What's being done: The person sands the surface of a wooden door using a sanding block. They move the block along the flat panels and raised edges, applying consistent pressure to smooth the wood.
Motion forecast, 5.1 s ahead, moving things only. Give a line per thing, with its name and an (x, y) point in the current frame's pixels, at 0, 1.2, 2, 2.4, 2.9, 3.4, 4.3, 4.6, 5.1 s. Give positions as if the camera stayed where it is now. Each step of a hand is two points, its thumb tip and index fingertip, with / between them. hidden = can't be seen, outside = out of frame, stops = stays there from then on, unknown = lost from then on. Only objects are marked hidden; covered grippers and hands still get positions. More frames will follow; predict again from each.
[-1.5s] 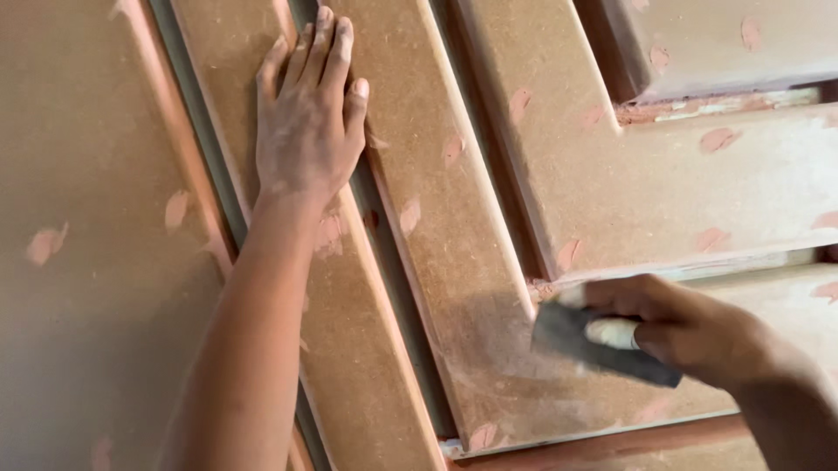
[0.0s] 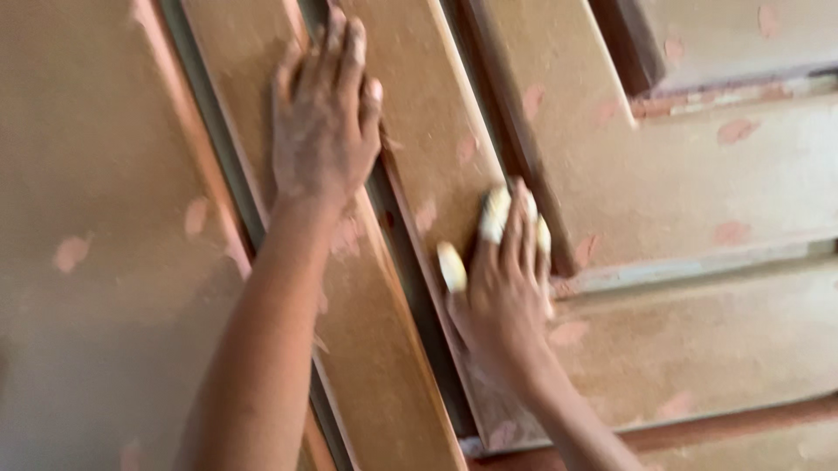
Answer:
small dark folded sandpaper piece: (504, 209) (452, 73) (496, 208) (544, 376) (615, 354) (525, 294) (523, 278) (532, 276) (503, 266)
left hand: (375, 77)/(358, 15) (372, 85)/(352, 29) (371, 80)/(355, 20) (516, 280)/(531, 258) (607, 356)/(593, 333) (522, 338)/(540, 294) (513, 316)/(538, 286) (525, 311)/(540, 283) (508, 314)/(516, 286)
right hand: (461, 251)/(511, 189) (412, 118)/(470, 55) (511, 262)/(512, 198) (584, 409)/(571, 359) (630, 359)/(628, 317) (791, 225)/(820, 201) (773, 193)/(785, 173) stops

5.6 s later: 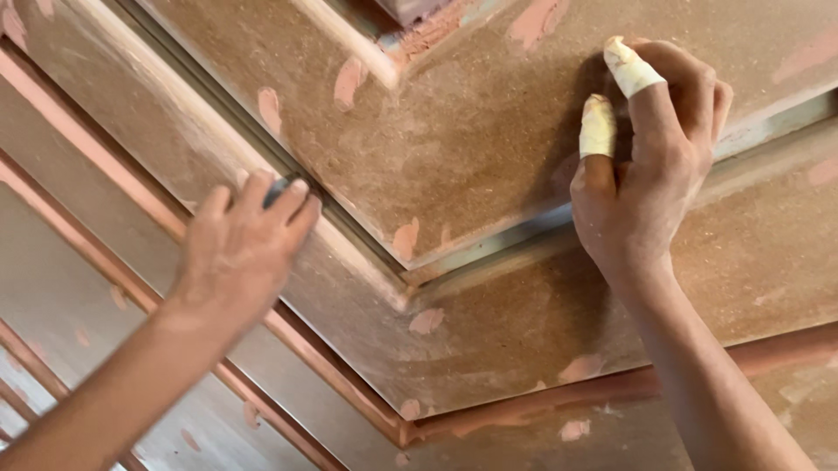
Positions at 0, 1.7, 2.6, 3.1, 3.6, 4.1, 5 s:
small dark folded sandpaper piece: (279, 192) outside outside (78, 17) outside (225, 139) (326, 337)
left hand: (273, 238)/(317, 197) outside outside (81, 79)/(139, 34) (109, 50)/outside (276, 198)/(252, 136) (361, 369)/(331, 343)
right hand: (614, 122)/(609, 74) (607, 125)/(626, 82) (601, 118)/(617, 74) (600, 120)/(616, 74) (589, 122)/(606, 74) (554, 122)/(581, 66) (504, 136)/(564, 42)

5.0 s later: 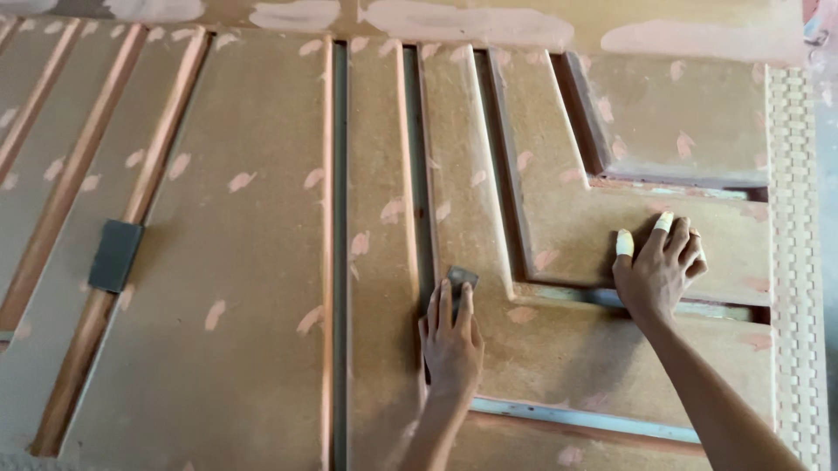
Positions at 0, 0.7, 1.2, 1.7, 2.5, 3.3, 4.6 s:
small dark folded sandpaper piece: (461, 280) (422, 237) hidden hidden (413, 69) (408, 43) hidden
left hand: (466, 315)/(461, 286) (428, 265)/(417, 238) (428, 215)/(420, 181) (432, 137)/(419, 113) (422, 82)/(415, 65) (424, 54)/(411, 38) (421, 216)/(411, 195)
right hand: (623, 236)/(668, 215) (498, 167)/(537, 143) (500, 167)/(539, 141) (499, 167)/(538, 143) (498, 165)/(535, 139) (504, 167)/(537, 142) (508, 169)/(538, 139)

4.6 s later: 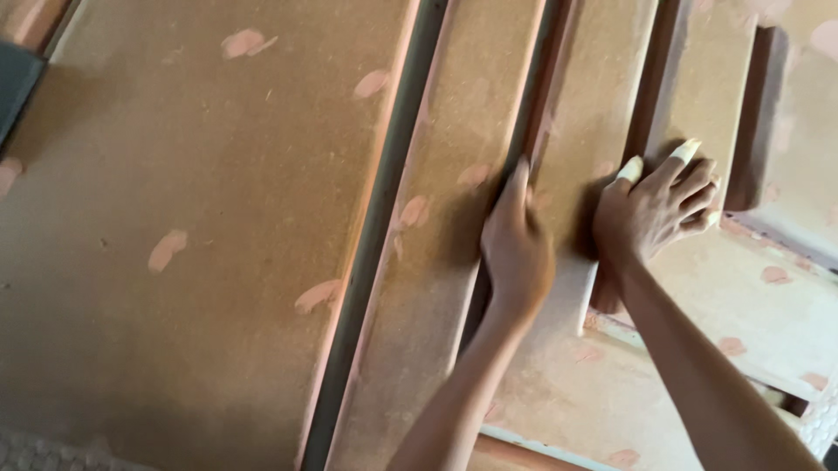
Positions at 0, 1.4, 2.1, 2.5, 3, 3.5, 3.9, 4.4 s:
small dark folded sandpaper piece: hidden (490, 331) (483, 369) (482, 371) (500, 303) (550, 106) outside outside
left hand: (523, 209)/(520, 174) (485, 374)/(478, 335) (478, 410)/(472, 376) (482, 394)/(475, 352) (493, 342)/(491, 303) (563, 85)/(560, 57) outside outside
right hand: (634, 172)/(695, 150) (647, 165)/(707, 146) (651, 170)/(701, 146) (647, 176)/(698, 148) (649, 167)/(706, 149) (640, 169)/(702, 152) stops

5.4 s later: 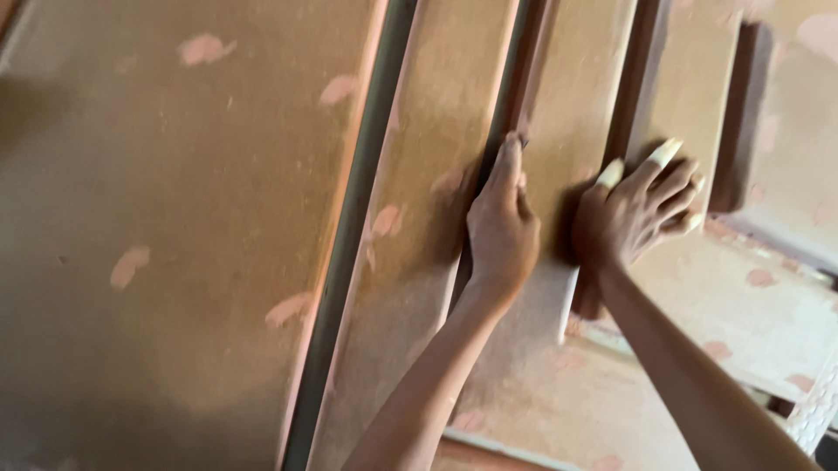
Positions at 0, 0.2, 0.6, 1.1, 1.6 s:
small dark folded sandpaper piece: (521, 139) (484, 309) (468, 376) (475, 317) (470, 375)
left hand: (516, 190)/(510, 140) (484, 320)/(477, 274) (463, 386)/(461, 341) (473, 375)/(463, 328) (482, 425)/(466, 378)
right hand: (616, 172)/(679, 148) (625, 164)/(684, 145) (626, 171)/(684, 145) (626, 158)/(684, 143) (630, 163)/(683, 143)

